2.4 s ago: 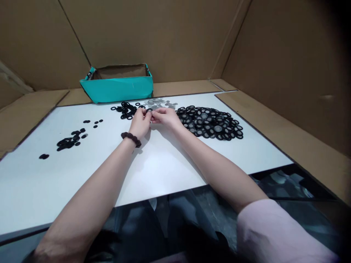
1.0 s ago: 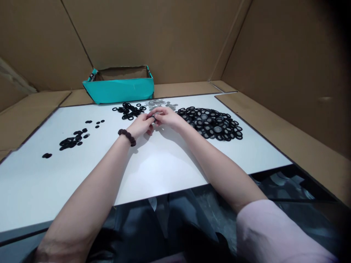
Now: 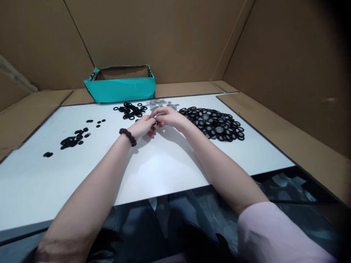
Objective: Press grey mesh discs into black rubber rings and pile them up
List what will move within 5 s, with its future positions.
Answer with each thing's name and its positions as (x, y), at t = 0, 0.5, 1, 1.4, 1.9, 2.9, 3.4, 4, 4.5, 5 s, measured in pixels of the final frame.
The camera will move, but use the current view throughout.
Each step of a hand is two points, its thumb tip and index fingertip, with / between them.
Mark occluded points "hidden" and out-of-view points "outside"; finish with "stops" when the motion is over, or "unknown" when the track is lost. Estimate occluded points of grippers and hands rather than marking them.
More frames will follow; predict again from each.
black rubber ring with grey mesh: (155, 119) (153, 118) (153, 118) (154, 120) (194, 113) hidden hidden hidden hidden hidden
grey mesh disc: hidden hidden hidden hidden hidden hidden hidden (163, 114) (159, 121) (158, 122)
left hand: (157, 121)/(158, 122) (156, 120)/(158, 122) (155, 119)/(156, 120) (158, 122)/(159, 122) (124, 115)/(124, 117) unknown
right hand: (156, 121)/(150, 118) (156, 119)/(151, 116) (155, 117)/(149, 116) (156, 121)/(148, 121) (197, 114)/(192, 114) (164, 106)/(161, 106) (161, 104)/(159, 105) (162, 115)/(161, 115) (159, 122)/(159, 122) (159, 123)/(161, 122)

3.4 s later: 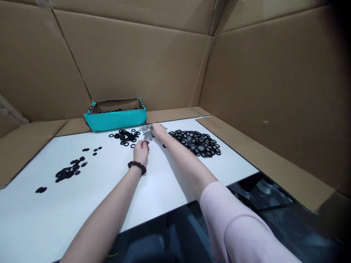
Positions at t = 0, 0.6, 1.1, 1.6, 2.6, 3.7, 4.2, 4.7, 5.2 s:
grey mesh disc: hidden (156, 138) (153, 144) (153, 146) (153, 147) (150, 146) stops
right hand: (153, 129)/(152, 130) (155, 139)/(155, 140) (152, 145)/(153, 146) (153, 146)/(155, 146) (152, 146)/(154, 145) (151, 144)/(151, 146) (149, 147)/(152, 147) (149, 147)/(153, 147) (149, 145)/(152, 143)

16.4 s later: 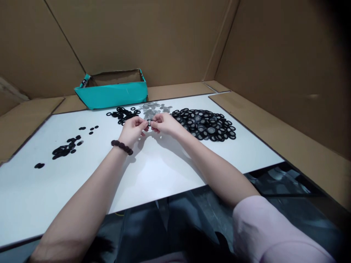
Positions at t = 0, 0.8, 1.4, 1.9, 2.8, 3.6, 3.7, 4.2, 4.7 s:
left hand: (149, 123)/(147, 126) (143, 120)/(143, 121) (144, 119)/(144, 122) (148, 123)/(147, 125) (149, 126)/(150, 127) (151, 128)/(151, 128) (150, 126)/(150, 127) (148, 123)/(147, 125) (122, 123)/(121, 122)
right hand: (150, 125)/(154, 128) (146, 121)/(148, 123) (147, 120)/(149, 124) (147, 121)/(144, 119) (151, 125)/(144, 122) (151, 125)/(144, 125) (151, 124)/(144, 124) (155, 118)/(148, 121) (209, 122)/(205, 123)

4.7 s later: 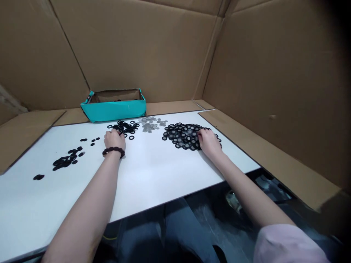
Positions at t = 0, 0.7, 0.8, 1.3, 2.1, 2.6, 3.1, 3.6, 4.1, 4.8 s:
black rubber ring: hidden (130, 126) (130, 125) (129, 125) (142, 131) (146, 134) stops
grey mesh disc: hidden hidden hidden (154, 116) (146, 131) (147, 135) (147, 135) (147, 137) (147, 135) (146, 134)
left hand: (123, 134)/(121, 134) (131, 127)/(132, 126) (131, 127)/(131, 126) (132, 127)/(131, 124) (144, 133)/(145, 128) (147, 134)/(149, 130) (151, 139)/(150, 132) (150, 140)/(150, 136) (149, 137)/(148, 134) (150, 137)/(148, 130)
right hand: (201, 135)/(197, 136) (156, 124)/(153, 124) (155, 125)/(152, 124) (156, 116)/(153, 117) (145, 132)/(147, 132) (146, 135)/(149, 136) (147, 136)/(148, 137) (146, 139)/(150, 141) unknown

